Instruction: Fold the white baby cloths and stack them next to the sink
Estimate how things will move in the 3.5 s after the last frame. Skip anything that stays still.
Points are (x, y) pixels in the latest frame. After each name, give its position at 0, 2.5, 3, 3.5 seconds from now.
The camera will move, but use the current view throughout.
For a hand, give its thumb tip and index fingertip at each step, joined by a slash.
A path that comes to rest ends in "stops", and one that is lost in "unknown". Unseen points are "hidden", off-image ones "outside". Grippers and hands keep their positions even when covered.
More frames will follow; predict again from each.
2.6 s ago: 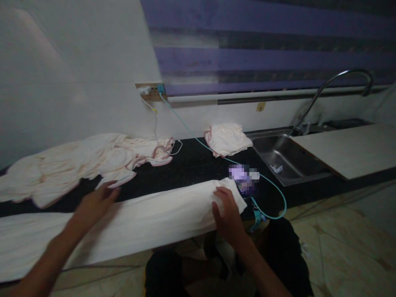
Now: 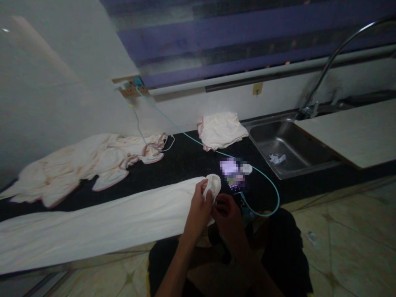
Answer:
white baby cloth with pink trim: (105, 226) (102, 225) (97, 227) (85, 234)
left hand: (209, 189)/(208, 180) (187, 190)/(184, 196) (177, 187)/(178, 186) (151, 201)/(152, 202)

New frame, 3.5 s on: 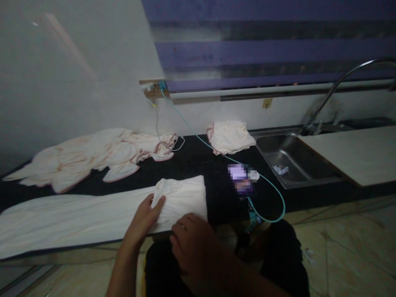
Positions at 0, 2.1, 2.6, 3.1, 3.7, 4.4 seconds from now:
white baby cloth with pink trim: (108, 218) (126, 209) (123, 210) (135, 206) (142, 204) (141, 203)
left hand: (166, 195)/(164, 197) (162, 194)/(154, 185) unknown
right hand: (173, 240)/(174, 242) (221, 195)/(220, 185) (225, 204)/(220, 200) (230, 210)/(229, 203) (234, 209)/(234, 209) (235, 208)/(234, 211)

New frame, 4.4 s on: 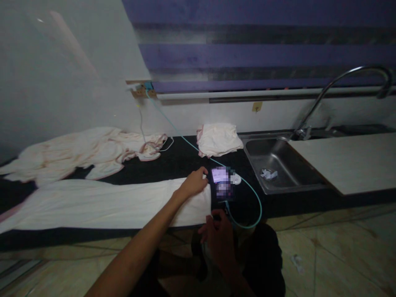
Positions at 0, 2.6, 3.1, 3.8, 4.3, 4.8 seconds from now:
white baby cloth with pink trim: (108, 205) (85, 207) (94, 208) (123, 213) (129, 211) (119, 213)
left hand: (206, 180)/(208, 177) (119, 189)/(129, 185) (134, 202)/(132, 190) (159, 207)/(162, 195) (101, 207)/(105, 198) unknown
right hand: (207, 214)/(208, 216) (145, 213)/(141, 206) (148, 204)/(152, 187) (180, 204)/(179, 188) (180, 204)/(180, 188) (179, 206)/(182, 190)

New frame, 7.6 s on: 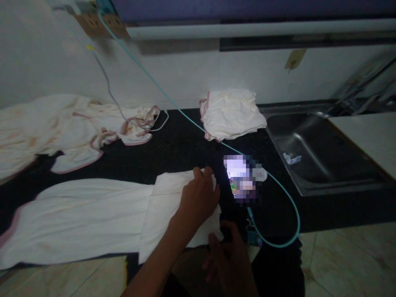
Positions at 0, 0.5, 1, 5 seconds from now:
white baby cloth with pink trim: (118, 217) (107, 220) (113, 219) (129, 205)
left hand: (216, 184)/(210, 176) (206, 184)/(207, 180) (205, 182)/(203, 167) (102, 191)/(101, 187)

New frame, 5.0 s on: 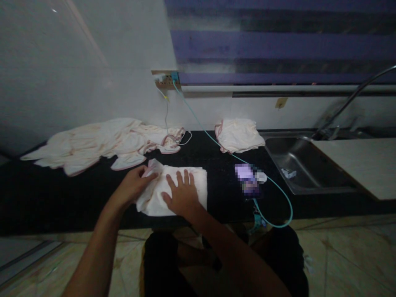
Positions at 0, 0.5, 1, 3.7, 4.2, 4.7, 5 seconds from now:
white baby cloth with pink trim: (172, 190) (181, 190) (188, 191) hidden (242, 189) (236, 132) (234, 135)
left hand: (162, 176)/(157, 175) (177, 189)/(179, 185) (191, 205)/(190, 195) unknown
right hand: (163, 194)/(169, 176) (168, 199)/(172, 180) (198, 194)/(192, 189) unknown

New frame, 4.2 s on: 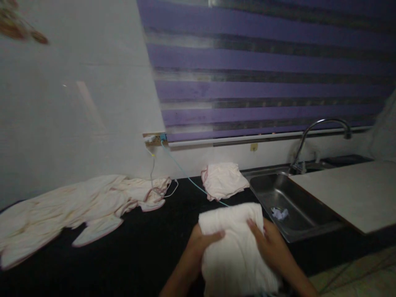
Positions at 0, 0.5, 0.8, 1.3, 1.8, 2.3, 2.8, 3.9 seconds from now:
white baby cloth with pink trim: (234, 247) (223, 176) (222, 179) stops
right hand: (247, 221)/(243, 222) (230, 163)/(232, 161) (222, 170)/(220, 165) (219, 171)/(219, 166) (219, 171)/(219, 167) (217, 200)/(214, 186) (200, 264)/(198, 243) (201, 263)/(198, 244)

